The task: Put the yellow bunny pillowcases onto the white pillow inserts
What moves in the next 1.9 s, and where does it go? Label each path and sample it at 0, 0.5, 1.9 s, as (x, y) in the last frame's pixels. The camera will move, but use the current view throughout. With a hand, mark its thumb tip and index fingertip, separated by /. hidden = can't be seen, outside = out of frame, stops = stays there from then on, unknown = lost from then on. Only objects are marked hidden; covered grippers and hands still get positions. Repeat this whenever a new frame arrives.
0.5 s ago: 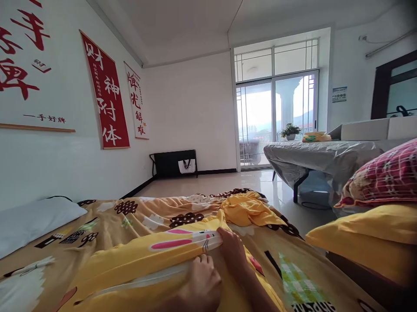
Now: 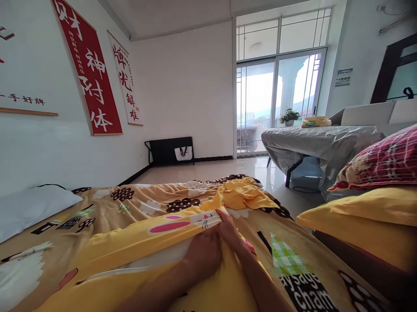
left hand: (217, 248)/(220, 235) (211, 231)/(216, 223) (216, 218)/(218, 213)

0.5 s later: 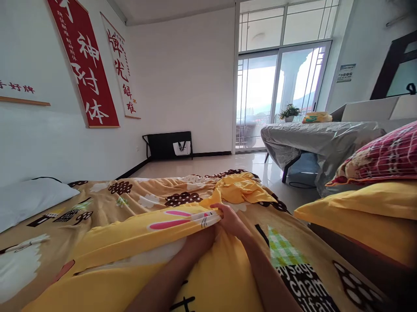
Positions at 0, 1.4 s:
left hand: (210, 225)/(215, 217) (215, 213)/(216, 208)
right hand: (218, 222)/(210, 210) (220, 208)/(213, 202)

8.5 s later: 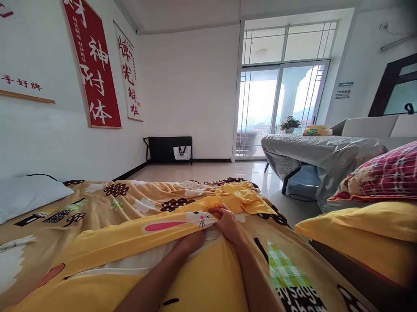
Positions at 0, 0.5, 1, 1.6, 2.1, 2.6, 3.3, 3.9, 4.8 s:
pillow in yellow bunny pillowcase: (156, 277) (135, 297) outside outside outside outside outside outside outside
left hand: (211, 226)/(210, 218) (198, 247)/(201, 248) outside (144, 210)/(155, 206) (177, 190)/(164, 211) (179, 181)/(178, 209) (201, 229)/(205, 222) (242, 189)/(213, 183) (255, 141)/(240, 157)
right hand: (208, 220)/(208, 212) (224, 197)/(222, 194) (227, 149)/(235, 134) (235, 131)/(244, 120) unknown

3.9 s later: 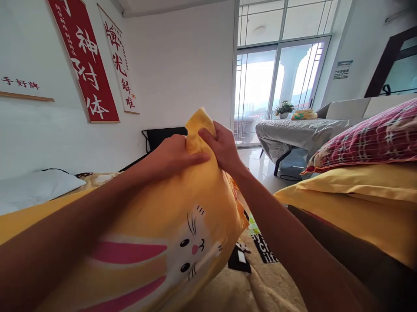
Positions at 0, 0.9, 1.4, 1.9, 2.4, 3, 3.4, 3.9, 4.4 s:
pillow in yellow bunny pillowcase: (134, 243) (140, 237) (138, 224) (126, 211) (115, 221) (122, 218) (125, 217) (130, 223) (136, 225)
left hand: (209, 155)/(197, 156) (221, 127)/(212, 138) (206, 109)/(205, 111) (184, 124)/(175, 132) (201, 130)/(199, 135) (183, 124)/(178, 130) (204, 132)/(195, 141) (210, 141)/(200, 149) (208, 169)/(202, 172)
right hand: (202, 123)/(213, 137) (227, 171)/(224, 178) (229, 199)/(227, 213) (217, 208)/(219, 218) (212, 199)/(207, 205) (214, 210)/(213, 217) (200, 181)/(199, 188) (218, 186)/(213, 187) (216, 186)/(214, 195)

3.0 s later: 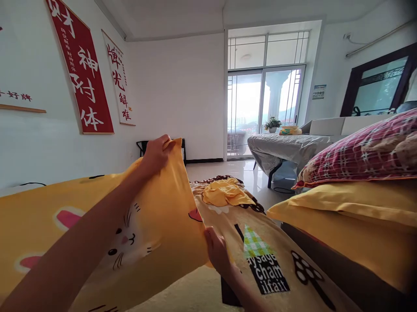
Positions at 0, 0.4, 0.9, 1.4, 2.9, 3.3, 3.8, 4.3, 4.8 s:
pillow in yellow bunny pillowcase: (98, 247) (101, 247) (105, 255) (113, 256) (120, 249) (122, 244) stops
left hand: (173, 142)/(167, 148) (193, 150)/(184, 158) (199, 159)/(189, 167) (197, 188)/(191, 191) (212, 183)/(202, 188) (201, 178)/(199, 179) (209, 179)/(199, 187) (203, 210)/(201, 210) (204, 187)/(191, 192)
right hand: (206, 231)/(204, 240) (190, 200)/(189, 207) (209, 205)/(204, 206) (206, 205)/(205, 215) unknown

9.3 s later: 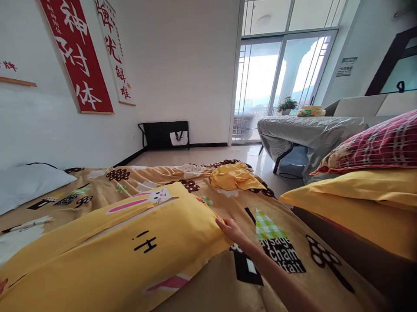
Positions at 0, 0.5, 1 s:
pillow in yellow bunny pillowcase: (117, 251) (122, 250) (127, 248)
right hand: (214, 218)/(218, 230) (220, 216)/(225, 226) (219, 212)/(219, 221)

